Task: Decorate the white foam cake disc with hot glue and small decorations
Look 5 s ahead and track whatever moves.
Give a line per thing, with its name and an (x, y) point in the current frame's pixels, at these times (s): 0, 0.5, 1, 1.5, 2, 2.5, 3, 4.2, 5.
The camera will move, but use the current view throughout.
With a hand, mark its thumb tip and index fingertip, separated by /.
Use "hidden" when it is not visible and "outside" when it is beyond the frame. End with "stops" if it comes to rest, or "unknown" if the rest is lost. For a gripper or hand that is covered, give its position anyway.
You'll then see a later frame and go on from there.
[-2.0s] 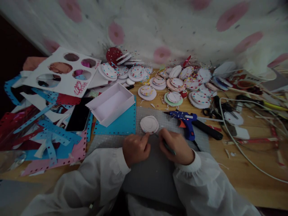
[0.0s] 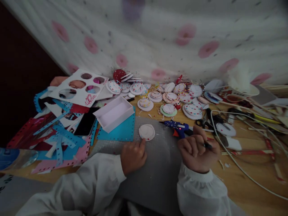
teal tweezers: (205, 143) (173, 148) (175, 132) (145, 139) (149, 123) (160, 120) (140, 120) (153, 125) (156, 143)
pale pink open box: (114, 113) (114, 113) (114, 113) (115, 115) (121, 118) (120, 118) (121, 118) (118, 115) (118, 114)
left hand: (142, 150)/(145, 140) (153, 155)/(160, 139) (127, 155)/(122, 167) (111, 133)/(110, 125) (112, 139)/(117, 135) (111, 137)/(116, 134) (111, 137)/(117, 135) (108, 132)/(113, 128) (135, 137)/(138, 139)
right hand: (205, 139)/(205, 141) (179, 143)/(180, 146) (184, 133)/(180, 134) (142, 138)/(143, 139) (142, 124)/(144, 120) (153, 119)/(165, 116) (135, 120)/(143, 119) (146, 123)/(162, 126) (151, 141)/(166, 143)

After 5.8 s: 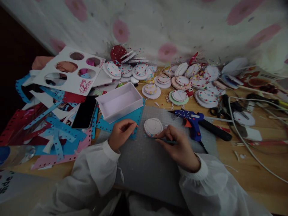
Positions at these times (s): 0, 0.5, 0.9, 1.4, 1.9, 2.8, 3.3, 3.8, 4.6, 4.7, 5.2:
teal tweezers: (162, 140) (168, 140) (166, 140) (166, 139) (167, 139) (142, 139) (144, 143) (142, 138) (136, 149) (136, 149) (135, 152)
blue hot glue gun: (191, 118) (191, 118) (191, 118) (191, 118) (191, 118) (191, 118) (191, 118) (191, 118) (190, 118) (195, 120) (174, 131)
tiny blue bead: (144, 136) (144, 136) (145, 136) (145, 135) (146, 136) hidden hidden hidden (141, 127) (142, 128) (143, 131)
left hand: (137, 124)/(137, 128) (140, 130)/(142, 132) (144, 138)/(146, 140) (143, 136)/(146, 141) (144, 137)/(148, 141) (143, 130)/(146, 141) (143, 130)/(146, 140) (144, 131)/(146, 142) (143, 133)/(138, 145) (143, 133)/(138, 145) (143, 136)/(138, 148)
right hand: (158, 140)/(171, 142) (161, 139)/(178, 141) (160, 139)/(178, 142) (161, 138)/(179, 141) (161, 138)/(178, 139) (151, 167)/(148, 151) unknown

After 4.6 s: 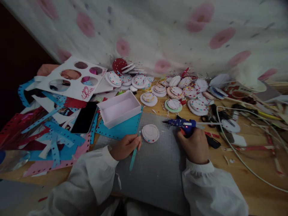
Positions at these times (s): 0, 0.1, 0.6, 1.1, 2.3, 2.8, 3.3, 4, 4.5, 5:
teal tweezers: (135, 154) (134, 154) (134, 156) (134, 157) (134, 157) (137, 156) (144, 156) (177, 161) (179, 147) (173, 148)
blue hot glue gun: (184, 125) (189, 126) (170, 136) (171, 137) (170, 136) (184, 125) stops
left hand: (141, 138)/(137, 150) (141, 138)/(137, 150) (142, 140)/(137, 153) (142, 143)/(137, 154) (143, 143)/(138, 154) (143, 141)/(139, 154) (146, 139)/(148, 152) (168, 138)/(165, 156) (154, 156)/(158, 148) (148, 148)/(153, 141)
right hand: (180, 131)/(188, 130) (182, 130)/(189, 129) (166, 142)/(168, 132) (168, 143)/(168, 133) (168, 142)/(168, 132) (179, 128)/(183, 127) (193, 132)/(202, 130) (168, 152)/(169, 157) (169, 142)/(176, 142) (163, 143)/(170, 142)

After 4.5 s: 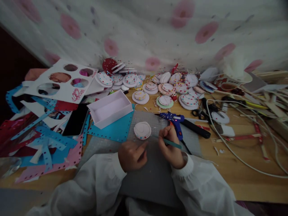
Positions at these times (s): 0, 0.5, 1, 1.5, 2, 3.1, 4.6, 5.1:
teal tweezers: (167, 142) (163, 143) (159, 148) (158, 150) (158, 148) (162, 133) (167, 150) (198, 156)
left hand: (146, 152)/(149, 144) (140, 145)/(145, 138) (140, 146)/(145, 138) (141, 145)/(145, 138) (140, 145)/(145, 137) (140, 146)/(145, 137) (115, 151)/(120, 150) unknown
right hand: (159, 137)/(164, 137) (154, 139)/(159, 138) (154, 142)/(155, 142) (153, 143)/(152, 144) (153, 142)/(154, 143) (166, 131)/(168, 133) (180, 144)/(161, 134) (217, 149)/(195, 146)

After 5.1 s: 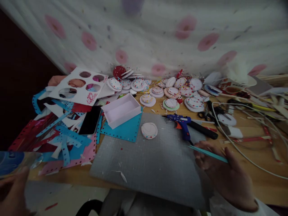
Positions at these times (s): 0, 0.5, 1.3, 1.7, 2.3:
teal tweezers: (207, 153) (194, 147) (150, 121) (129, 119) (131, 116)
right hand: (225, 145)/(203, 143) (205, 143)/(195, 146) (141, 121)/(145, 120) (126, 118)/(127, 119) (128, 117)/(133, 118)

